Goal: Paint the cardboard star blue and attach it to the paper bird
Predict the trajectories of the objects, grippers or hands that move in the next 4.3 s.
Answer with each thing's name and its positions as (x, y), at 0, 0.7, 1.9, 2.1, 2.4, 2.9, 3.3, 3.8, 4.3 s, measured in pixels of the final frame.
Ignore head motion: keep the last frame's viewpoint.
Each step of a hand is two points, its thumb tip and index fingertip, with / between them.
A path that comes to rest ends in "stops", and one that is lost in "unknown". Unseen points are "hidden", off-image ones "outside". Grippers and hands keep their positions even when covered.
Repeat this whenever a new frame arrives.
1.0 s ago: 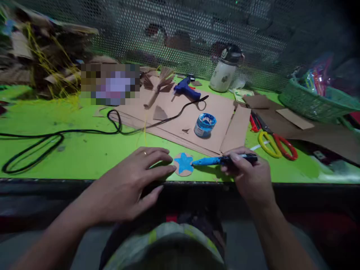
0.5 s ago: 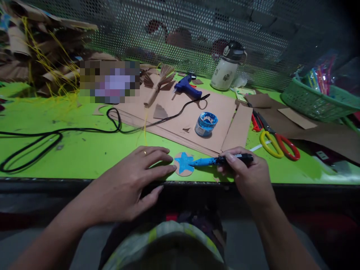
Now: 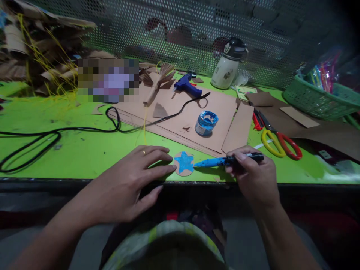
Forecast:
black marker with blue-painted tip: (228, 160) (229, 163) (228, 158) (225, 158) (228, 156) (230, 156) (239, 145) (260, 119) (222, 111)
left hand: (157, 187)/(179, 169) (158, 186)/(179, 170) (158, 186)/(179, 171) (158, 187)/(178, 171) (158, 186)/(178, 170) (158, 186)/(180, 170) (158, 185)/(178, 171) (155, 170)/(161, 173) (152, 169)/(157, 175)
right hand: (233, 152)/(232, 157) (230, 154)/(232, 160) (232, 151)/(230, 155) (228, 152)/(227, 155) (231, 150)/(230, 154) (233, 150)/(232, 154) (252, 144)/(247, 145) (278, 108)/(270, 115) (220, 100)/(226, 115)

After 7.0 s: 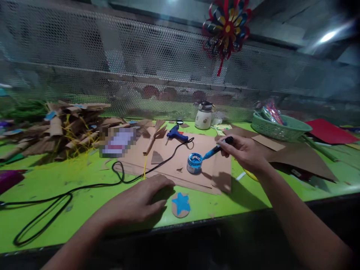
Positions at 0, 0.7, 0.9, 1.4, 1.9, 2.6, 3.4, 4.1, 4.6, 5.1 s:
black marker with blue-painted tip: (217, 149) (221, 148) (219, 152) (223, 153) (240, 166) (224, 186) (220, 192) (216, 190) (214, 191) (214, 192)
left hand: (164, 202)/(175, 189) (163, 206)/(174, 194) (162, 207)/(172, 199) (164, 206)/(176, 195) (166, 208)/(177, 200) (180, 222)/(177, 197) (177, 213)/(179, 196) (168, 238)/(183, 212) stops
right hand: (220, 143)/(217, 146) (225, 143)/(225, 147) (223, 146)/(224, 151) (229, 148)/(228, 150) (249, 159)/(247, 162) (225, 181)/(228, 179) (222, 191)/(223, 186) (219, 188)/(219, 185) (216, 190)/(216, 185) (216, 192)/(215, 187)

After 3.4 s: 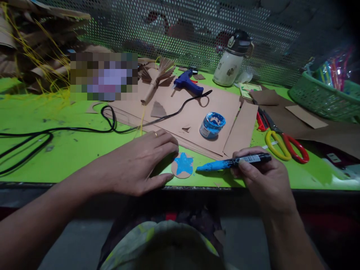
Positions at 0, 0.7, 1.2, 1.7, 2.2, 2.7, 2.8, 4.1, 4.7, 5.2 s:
black marker with blue-painted tip: (233, 163) (229, 159) (226, 160) (224, 161) (225, 160) (229, 161) (226, 161) (221, 164) stops
left hand: (174, 175)/(179, 157) (160, 199)/(182, 177) (161, 199)/(178, 176) (162, 197)/(179, 176) (160, 196)/(178, 176) (160, 195)/(179, 175) (159, 195)/(179, 176) (159, 195)/(180, 176) (158, 192)/(180, 176) (158, 192)/(180, 174)
right hand: (236, 162)/(239, 157) (234, 158)/(235, 154) (229, 160)/(230, 154) (227, 161)/(227, 156) (229, 160)/(229, 154) (234, 160)/(234, 156) (231, 161)/(231, 155) (225, 166)/(224, 160) stops

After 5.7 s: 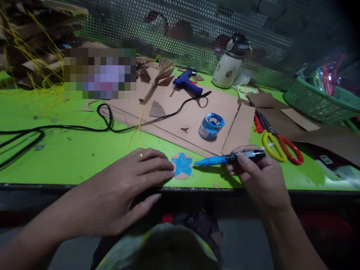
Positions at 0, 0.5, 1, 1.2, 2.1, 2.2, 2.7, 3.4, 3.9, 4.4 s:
black marker with blue-painted tip: (229, 158) (224, 160) (227, 157) (228, 156) (219, 159) (221, 159) (219, 158) (220, 159) (229, 158) (227, 160)
right hand: (236, 155)/(236, 154) (229, 159)/(229, 155) (232, 156)/(233, 153) (234, 155)/(234, 152) (222, 158)/(223, 155) (223, 157)/(225, 155) (222, 158)/(223, 155) (222, 159)/(225, 156) (231, 156)/(233, 156) (229, 158)/(231, 158)

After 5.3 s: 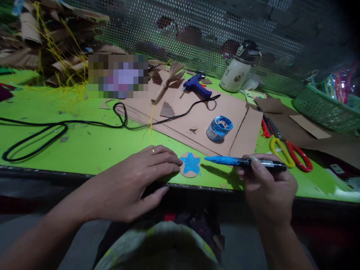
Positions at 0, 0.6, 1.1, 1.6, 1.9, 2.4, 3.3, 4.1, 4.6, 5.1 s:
black marker with blue-painted tip: (245, 163) (235, 167) (225, 170) (229, 169) (224, 170) (230, 166) (221, 160) (230, 154) (240, 156) (240, 157)
left hand: (165, 188)/(186, 173) (164, 188)/(186, 175) (166, 187)/(189, 173) (166, 187)/(189, 174) (166, 187)/(188, 174) (166, 187)/(187, 174) (166, 187)/(190, 175) (168, 186)/(187, 171) (194, 180)/(183, 174) (186, 182)/(190, 167)
right hand: (248, 158)/(251, 160) (239, 166)/(240, 162) (228, 170)/(228, 165) (231, 167)/(233, 165) (226, 170)/(227, 167) (233, 163)/(235, 161) (225, 161)/(226, 156) (234, 153)/(235, 149) (245, 154)/(245, 152) (246, 154)/(245, 153)

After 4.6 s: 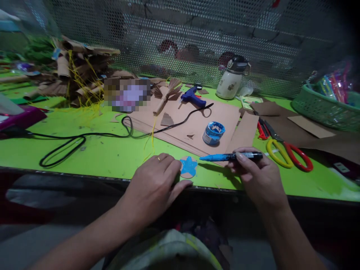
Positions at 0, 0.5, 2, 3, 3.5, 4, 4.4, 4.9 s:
black marker with blue-painted tip: (231, 157) (231, 158) (208, 152) stops
left hand: (190, 179)/(180, 175) (183, 182)/(186, 168) stops
right hand: (236, 154)/(236, 153) (236, 154)/(236, 153) (210, 151)/(211, 147) stops

